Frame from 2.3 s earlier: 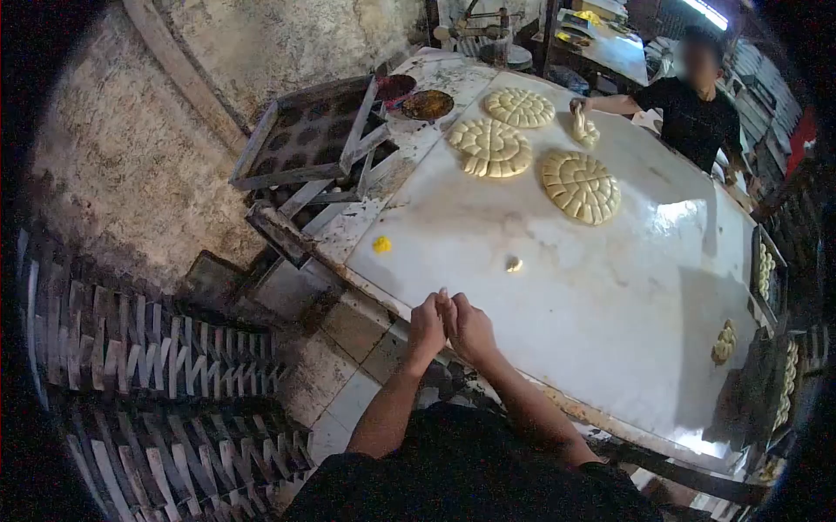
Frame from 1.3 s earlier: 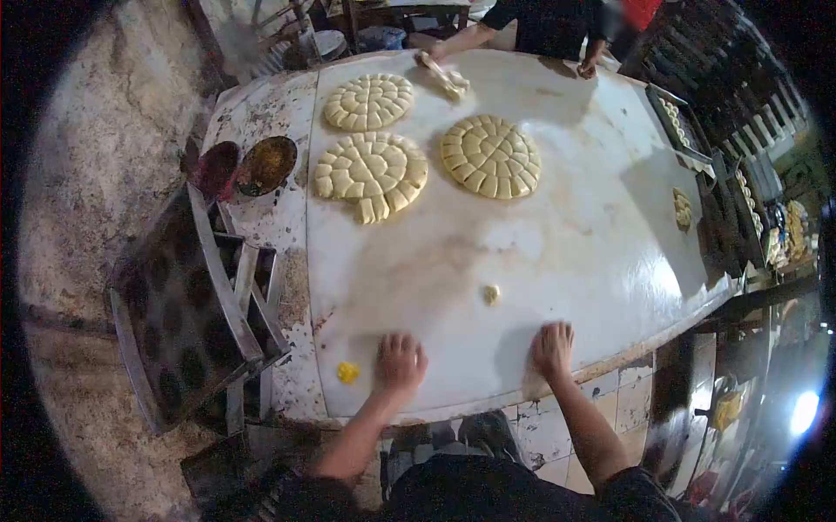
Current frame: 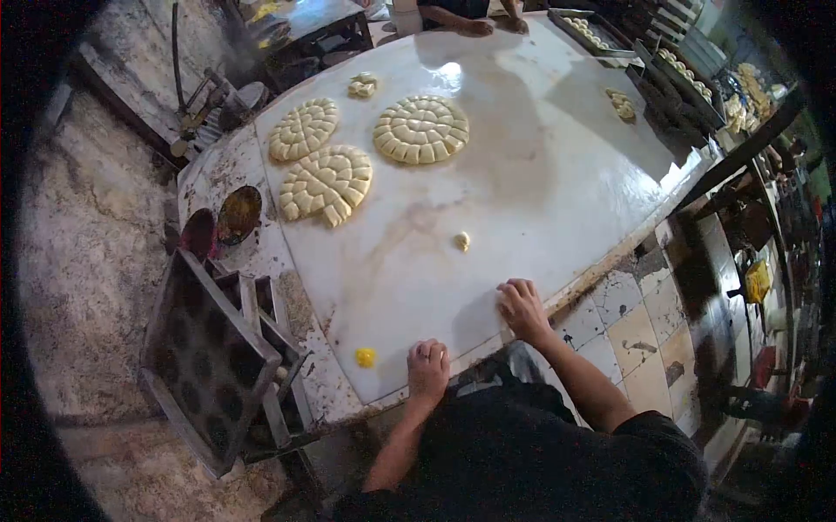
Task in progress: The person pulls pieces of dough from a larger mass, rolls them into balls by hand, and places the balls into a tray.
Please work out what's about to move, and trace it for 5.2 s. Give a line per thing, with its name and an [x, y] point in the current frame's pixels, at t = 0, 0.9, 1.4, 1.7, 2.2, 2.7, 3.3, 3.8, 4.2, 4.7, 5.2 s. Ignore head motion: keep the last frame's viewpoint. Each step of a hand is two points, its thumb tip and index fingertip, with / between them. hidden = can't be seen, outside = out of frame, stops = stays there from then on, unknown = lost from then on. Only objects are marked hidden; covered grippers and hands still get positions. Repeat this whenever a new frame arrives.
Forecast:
dough ball: [511, 301] [477, 318] [512, 258] [544, 262] [543, 240] [543, 255] [330, 333] [257, 354] [262, 363] stops
dough ball: [427, 355] [434, 309] [438, 283] [430, 328] [433, 337] [457, 350] [303, 443] [253, 467] [249, 386] stops
left hand: [447, 353]/[443, 349] [448, 282]/[456, 248] [455, 275]/[451, 273] [440, 317]/[435, 315] [439, 322]/[436, 321] [469, 349]/[464, 334] [308, 454]/[313, 435] [255, 473]/[249, 454] [252, 388]/[247, 378] [257, 345]/[260, 337] [333, 208]/[328, 219]
right hand: [505, 305]/[502, 290] [473, 321]/[469, 318] [502, 261]/[505, 247] [537, 269]/[532, 259] [533, 242]/[531, 232] [534, 253]/[535, 245] [325, 334]/[320, 325] [266, 366]/[267, 354] [408, 291]/[404, 281] [423, 332]/[420, 323] [413, 307]/[409, 293]

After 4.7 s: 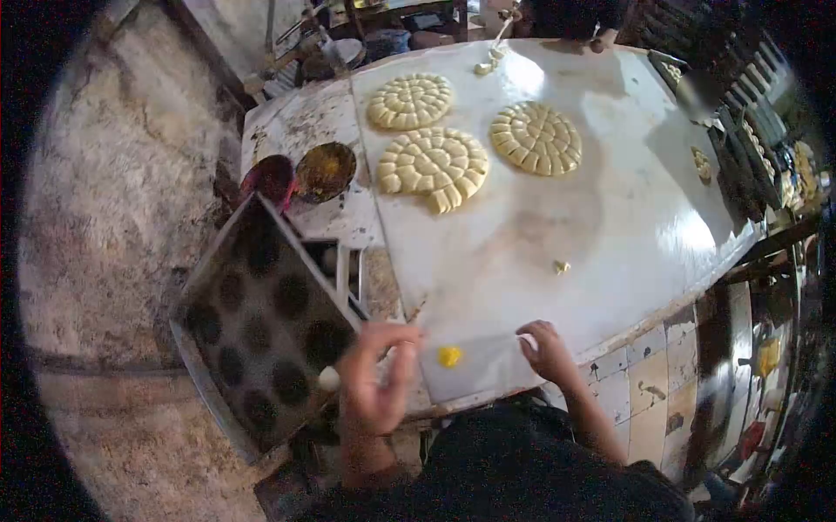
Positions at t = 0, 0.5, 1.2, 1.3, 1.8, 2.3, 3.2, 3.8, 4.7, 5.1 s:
dough ball: hidden hidden [482, 382] [468, 405] [501, 449] [624, 320] [596, 290] [613, 294] [616, 298] [566, 281]
dough ball: hidden [435, 206] [473, 390] [461, 412] [491, 449] [500, 367] [560, 306] [545, 341] [520, 358] [468, 404]
left hand: [406, 346]/[409, 336] [433, 191]/[421, 201] [477, 401]/[475, 398] [462, 406]/[457, 400] [499, 445]/[492, 437] [502, 354]/[499, 359] [569, 295]/[565, 291] [550, 334]/[548, 330] [537, 353]/[535, 348] [480, 396]/[477, 393]
right hand: [524, 342]/[522, 333] [509, 314]/[508, 300] [490, 384]/[482, 383] [473, 407]/[470, 402] [502, 449]/[504, 438] [622, 312]/[626, 320] [585, 297]/[584, 286] [607, 295]/[603, 285] [607, 296]/[610, 283] [560, 275]/[560, 264]

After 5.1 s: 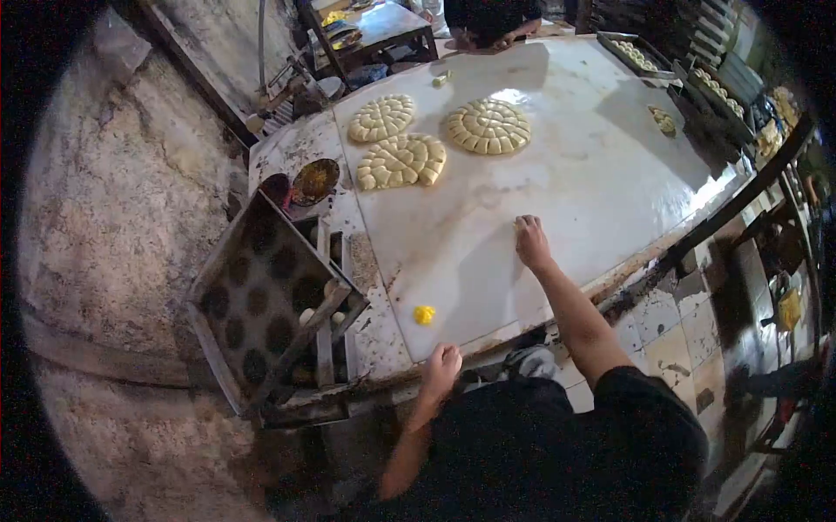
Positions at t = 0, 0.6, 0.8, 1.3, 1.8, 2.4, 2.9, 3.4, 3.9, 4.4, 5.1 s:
dough ball: [525, 235] [493, 289] [541, 288] [555, 231] [561, 231] [577, 263] [584, 255] [282, 325] [291, 340] stops
dough ball: [445, 359] [473, 291] [494, 279] [525, 260] [513, 262] [510, 293] [450, 347] [337, 416] [253, 364] [262, 364] [274, 364]
small dough scrap: [521, 222] [483, 286] hidden hidden hidden hidden hidden hidden hidden hidden hidden
left hand: [454, 348]/[454, 349] [480, 272]/[474, 283] [491, 258]/[498, 272] [539, 252]/[533, 251] [524, 256]/[519, 254] [521, 288]/[520, 282] [460, 337]/[465, 333] [338, 418]/[345, 403] [262, 367]/[255, 357] [289, 344]/[289, 333] [483, 300]/[480, 297]
right hand: [518, 231]/[517, 221] [483, 288]/[488, 286] [540, 285]/[531, 292] [544, 230]/[548, 223] [553, 233]/[555, 220] [568, 258]/[569, 253] [575, 248]/[580, 239] [282, 334]/[279, 325] [302, 252]/[293, 241] [592, 292]/[593, 289] [442, 164]/[454, 158]

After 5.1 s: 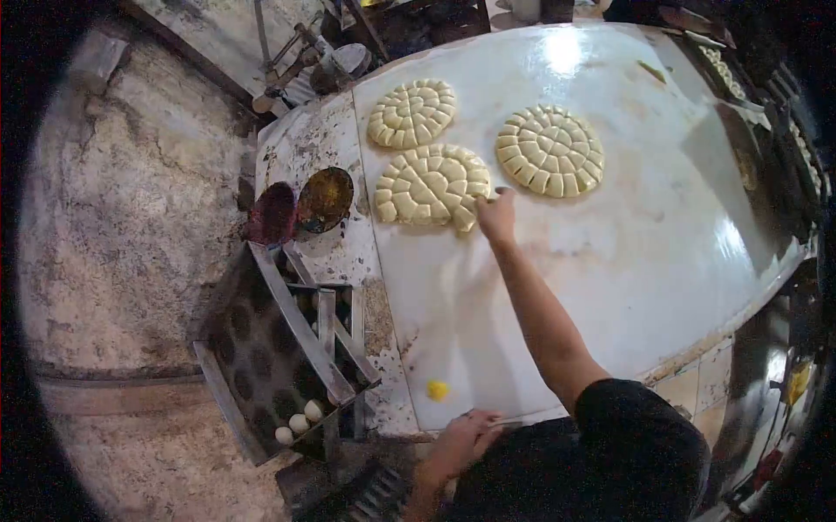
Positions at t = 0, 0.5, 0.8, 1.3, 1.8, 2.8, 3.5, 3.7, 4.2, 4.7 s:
dough lump: [486, 202] [469, 219] [498, 365] [444, 477] [537, 437] [604, 359] [599, 294] [593, 353] [605, 354] [500, 454]
dough ball: hidden hidden hidden hidden [488, 468] [536, 387] [502, 339] [548, 378] [528, 385] [483, 466]
left hand: [496, 431]/[495, 418] [466, 457]/[459, 441] [448, 488]/[449, 471] [433, 499]/[439, 491] [489, 460]/[489, 459] [554, 376]/[549, 374] [524, 330]/[518, 331] [561, 363]/[556, 359] [546, 376]/[541, 370] [480, 454]/[490, 456]
right hand: [484, 201]/[501, 190] [474, 220]/[486, 202] [494, 365]/[491, 351] [440, 484]/[447, 474] [533, 437]/[539, 438] [598, 365]/[596, 346] [593, 301]/[593, 292] [587, 355]/[588, 346] [599, 357]/[601, 342] [497, 470]/[498, 454]

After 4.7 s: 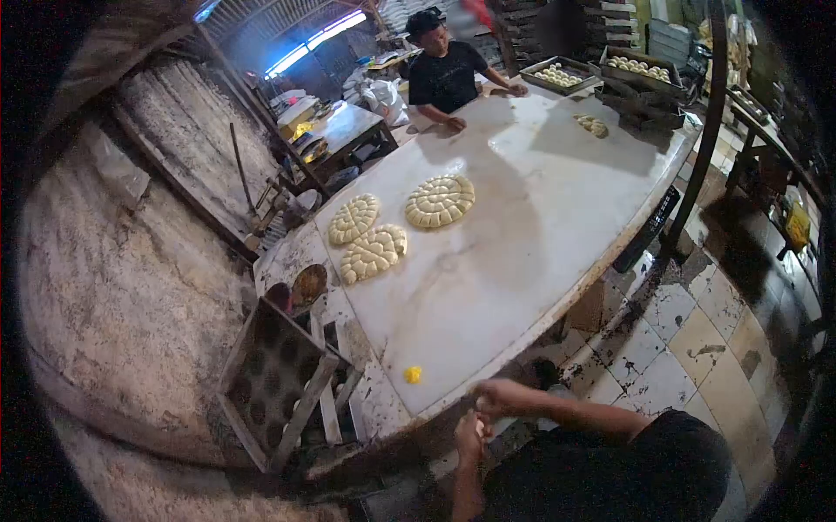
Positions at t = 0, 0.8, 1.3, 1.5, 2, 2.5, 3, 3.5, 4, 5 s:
dough lump: [483, 403] [444, 383] [466, 294] [466, 294] [466, 294] [466, 294] [466, 294] [466, 294] [468, 314] [472, 329]
dough ball: [477, 425] [481, 435] [442, 361] [451, 360] [448, 384] [459, 382] [469, 335] [470, 328] [461, 328] hidden
dough ball: hidden hidden hidden [401, 248] [432, 248] [541, 289] [515, 276] [507, 278] [533, 278] [445, 459]
left hand: [465, 409]/[481, 416] [475, 419]/[483, 418] [445, 354]/[449, 354] [449, 347]/[457, 355] [439, 372]/[451, 378] [457, 360]/[464, 377] [473, 323]/[468, 327] [475, 319]/[472, 319] [477, 292]/[458, 288] [435, 458]/[437, 455]
right hand: [478, 405]/[476, 396] [426, 405]/[416, 394] [437, 263]/[442, 258] [397, 246]/[407, 245] [431, 248]/[430, 249] [538, 281]/[539, 287] [507, 280]/[509, 273] [505, 282]/[502, 274] [527, 283]/[522, 272] [449, 468]/[438, 458]

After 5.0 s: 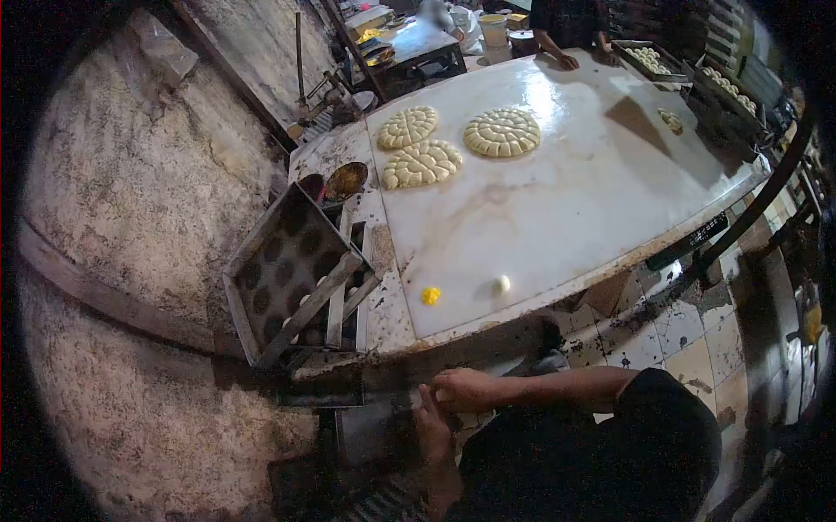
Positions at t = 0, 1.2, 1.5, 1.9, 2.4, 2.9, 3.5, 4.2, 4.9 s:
dough ball: hidden [506, 254] [486, 269] [478, 274] [487, 289] [330, 348] [258, 351] hidden hidden
dough ball: [441, 393] [548, 231] [571, 211] [571, 212] [563, 213] [481, 217] [258, 321] [264, 327] [270, 334]
left hand: [431, 390]/[432, 386] [512, 262]/[507, 258] [493, 273]/[490, 271] [489, 275]/[487, 272] [506, 293]/[501, 283] [350, 350]/[354, 337] [264, 355]/[268, 343] [290, 321]/[292, 311] [265, 326]/[267, 325]
right hand: [443, 404]/[434, 390] [541, 242]/[542, 234] [562, 231]/[558, 222] [563, 224]/[560, 216] [555, 215]/[557, 212] [478, 221]/[478, 220] [275, 333]/[277, 329] [306, 301]/[314, 294] [361, 239]/[356, 237]

